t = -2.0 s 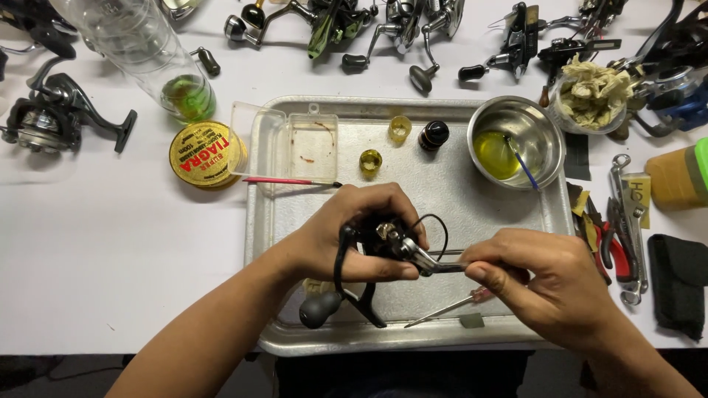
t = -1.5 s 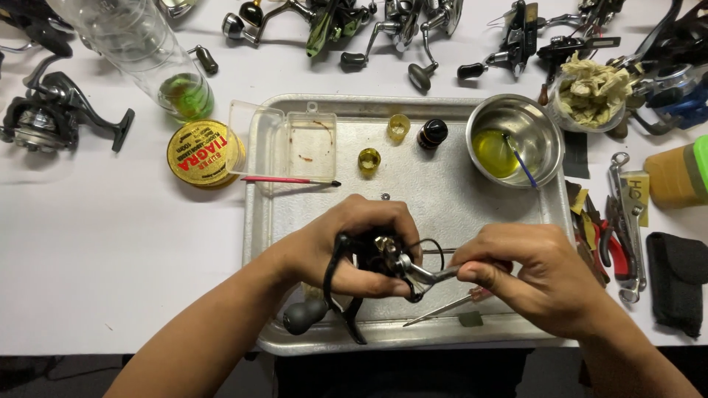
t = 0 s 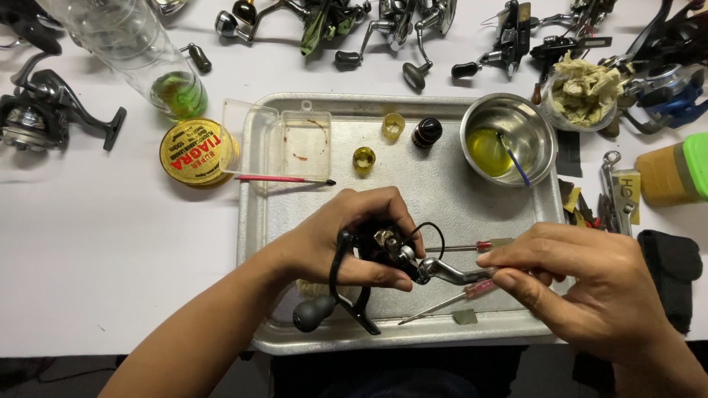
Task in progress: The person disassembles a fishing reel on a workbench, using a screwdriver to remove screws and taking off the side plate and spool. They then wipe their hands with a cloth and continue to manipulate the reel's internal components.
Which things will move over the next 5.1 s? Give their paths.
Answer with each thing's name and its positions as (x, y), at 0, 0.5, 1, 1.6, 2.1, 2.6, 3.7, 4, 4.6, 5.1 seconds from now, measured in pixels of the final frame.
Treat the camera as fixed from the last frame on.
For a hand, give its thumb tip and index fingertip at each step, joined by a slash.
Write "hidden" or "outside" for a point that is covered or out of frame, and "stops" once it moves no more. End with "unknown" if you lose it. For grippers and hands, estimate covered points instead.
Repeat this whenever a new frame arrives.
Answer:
black fishing reel body with crank handle: (365, 248) (365, 246) (366, 250) (366, 266) (358, 233) (365, 260) (362, 259) (357, 223) (372, 221) (374, 229)
silver offset ring wrench: (489, 273) (489, 276) (491, 270) (466, 258) (450, 260) (471, 270) (463, 261) (451, 253) (685, 214) (612, 223)
black reel rotor with bail wire: (396, 245) (396, 245) (397, 248) (396, 266) (383, 231) (396, 260) (391, 259) (384, 213) (400, 218) (405, 225)
left hand: (408, 289)/(409, 244) (406, 290)/(406, 243) (405, 294)/(408, 247) (399, 311)/(406, 267) (406, 276)/(409, 226) (410, 299)/(412, 266) (409, 301)/(407, 263) (405, 248)/(388, 204) (411, 244)/(402, 204) (406, 253)/(409, 213)
right hand: (494, 274)/(485, 262) (493, 274)/(482, 266) (499, 271)/(490, 261) (458, 271)/(465, 259) (451, 264)/(462, 276) (464, 281)/(469, 276) (457, 267)/(465, 262) (453, 252)/(448, 277) (684, 200)/(680, 187) (608, 206)/(609, 194)

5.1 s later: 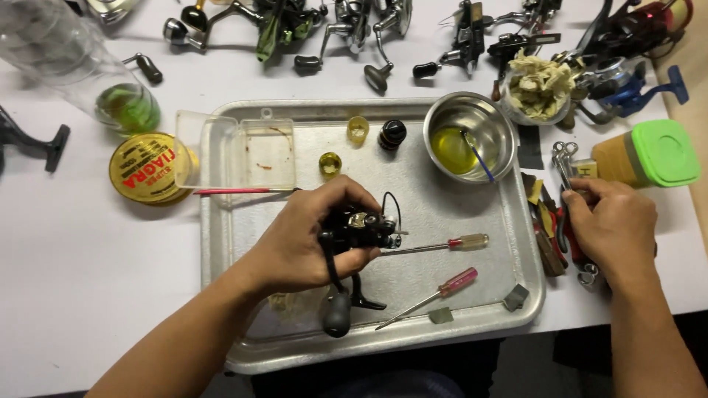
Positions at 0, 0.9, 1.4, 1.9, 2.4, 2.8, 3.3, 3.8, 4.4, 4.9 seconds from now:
left hand: (374, 256)/(375, 215) (371, 256)/(363, 219) (370, 249)/(361, 215) (372, 252)/(362, 215) (370, 255)/(366, 219) (368, 256)/(367, 221) (375, 266)/(371, 223) (377, 265)/(371, 224) (379, 267)/(370, 226) (371, 258)/(364, 223)
right hand: (570, 194)/(571, 183) (375, 232)/(385, 225) (376, 231)/(382, 221) (378, 232)/(384, 223) (379, 232)/(387, 227) (379, 234)/(387, 227) (377, 242)/(389, 237) (380, 239)/(388, 237) (383, 240)/(384, 236) (381, 234)/(389, 233)

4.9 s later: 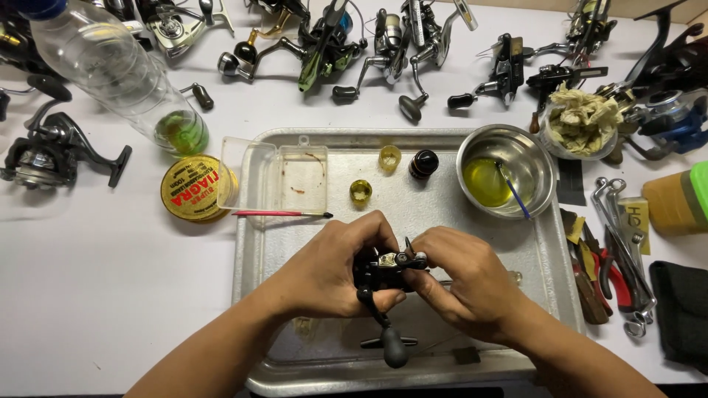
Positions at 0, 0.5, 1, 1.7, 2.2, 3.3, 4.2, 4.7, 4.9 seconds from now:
black fishing reel body with crank handle: (370, 272) (364, 263) (367, 255) (369, 255) (363, 253) (341, 237) (348, 239) stops
black reel rotor with bail wire: (398, 263) (393, 249) (394, 242) (397, 243) (389, 240) (367, 230) (432, 226) (421, 216) (422, 216)
small metal rotor nut: hidden hidden hidden hidden (411, 251) (389, 235) stops
left hand: (395, 294)/(389, 258) (401, 286)/(383, 246) (402, 277)/(385, 242) (405, 278)/(384, 242) (401, 269)/(382, 239) (360, 190)/(372, 217) (361, 202)/(361, 220) (367, 208)/(361, 224) (370, 210)/(362, 225)
right hand: (406, 271)/(414, 269) (403, 265)/(410, 257) (404, 258)/(412, 253) (404, 258)/(409, 252) (413, 252)/(416, 248) (426, 230)/(425, 201) (423, 260)/(460, 181) (422, 245)/(428, 182) (428, 245)/(426, 179)

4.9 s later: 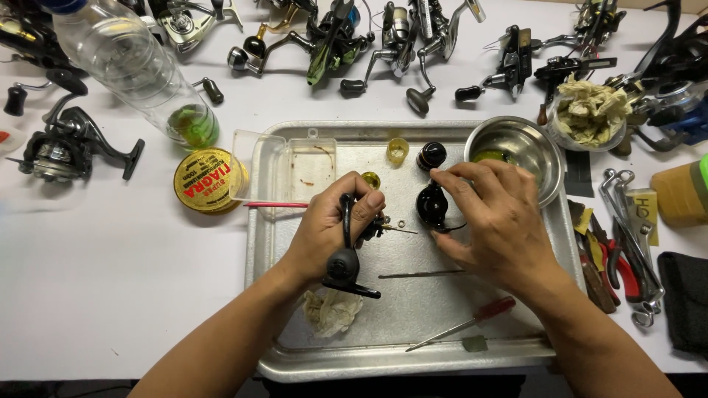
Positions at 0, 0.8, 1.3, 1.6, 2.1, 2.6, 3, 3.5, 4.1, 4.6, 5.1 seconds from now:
black fishing reel body with crank handle: (365, 228) (366, 228) (369, 228) (368, 224) (369, 210) (379, 212) (394, 227) (404, 238) (396, 237) (394, 235) (392, 231)
black reel rotor with bail wire: (433, 206) (429, 202) (426, 192) stops
left hand: (383, 198)/(374, 213) (382, 197)/(375, 212) (378, 193)/(376, 208) (373, 191)/(375, 196) (389, 213)/(379, 187) (400, 227)/(388, 186) (403, 259)/(410, 194) (398, 246)/(414, 211) (405, 251)/(410, 224) (395, 241)/(406, 214) (392, 238)/(403, 208)
right hand: (437, 234)/(436, 169) (437, 230)/(422, 173) (436, 213)/(442, 181) (442, 205)/(450, 191) (444, 203)/(452, 195) (420, 294)/(419, 251) (451, 282)/(454, 272) (462, 290)/(473, 280) (452, 273)/(466, 266) (452, 271)/(463, 264) (448, 268)/(459, 262)

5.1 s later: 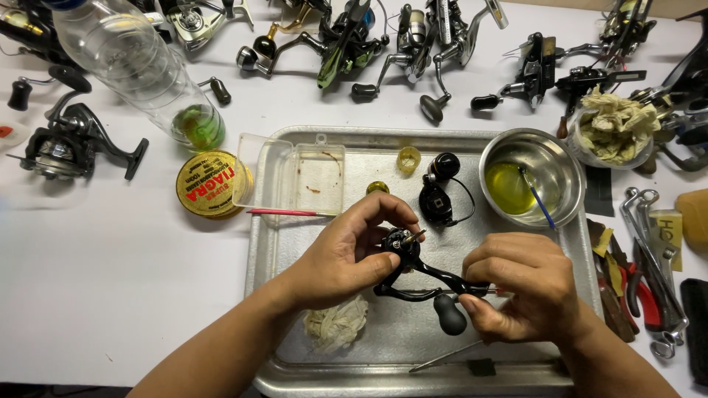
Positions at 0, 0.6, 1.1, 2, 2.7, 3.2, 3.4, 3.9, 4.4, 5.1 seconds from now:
black fishing reel body with crank handle: (400, 250) (400, 248) (400, 247) (406, 237) (415, 244) (417, 249) (419, 253) (420, 256) (421, 261) (418, 255)
left hand: (399, 257)/(412, 225) (400, 254)/(411, 225) (412, 268)/(415, 226) (413, 251)/(407, 219) (416, 260)/(423, 224) (420, 263)/(421, 234) (422, 267)/(425, 236) (424, 270)/(426, 241) (426, 281)/(429, 248) (423, 271)/(426, 238)
right hand: (459, 295)/(471, 286) (458, 293)/(470, 285) (462, 289)/(471, 282) (462, 288)/(456, 279) (428, 255)/(431, 250) (435, 255)/(445, 250) (433, 266)/(448, 244) (430, 267)/(443, 240) (432, 272)/(432, 235) (426, 274)/(433, 234)

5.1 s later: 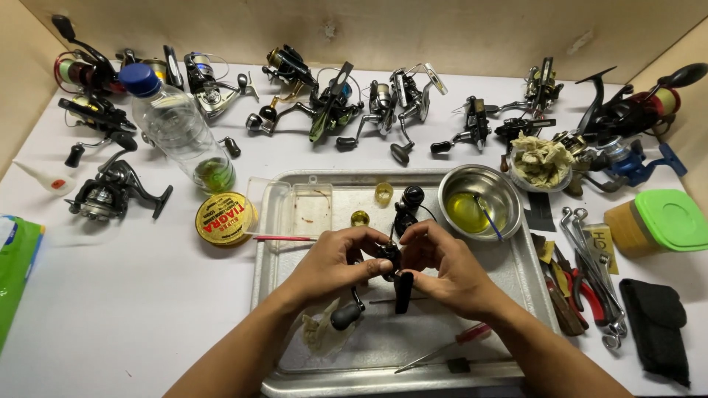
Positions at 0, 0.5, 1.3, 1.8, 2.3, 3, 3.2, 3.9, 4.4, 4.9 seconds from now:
black fishing reel body with crank handle: (389, 259) (387, 257) (387, 255) (387, 256) (387, 254) (387, 255) (388, 254) (388, 254) (375, 255) (366, 260)
left hand: (392, 268)/(394, 245) (390, 266)/(393, 244) (390, 267)/(395, 242) (389, 264)/(394, 242) (387, 264)/(392, 241) (387, 264)/(392, 241) (387, 264)/(392, 241) (387, 264)/(392, 241) (384, 265)/(379, 244) (377, 272)/(374, 250)
right hand: (398, 274)/(401, 243) (399, 271)/(403, 243) (399, 269)/(405, 238) (402, 264)/(404, 239) (399, 267)/(405, 243) (398, 270)/(408, 245) (398, 271)/(408, 247) (401, 260)/(406, 241) (398, 355)/(396, 357) (326, 359)/(306, 332)

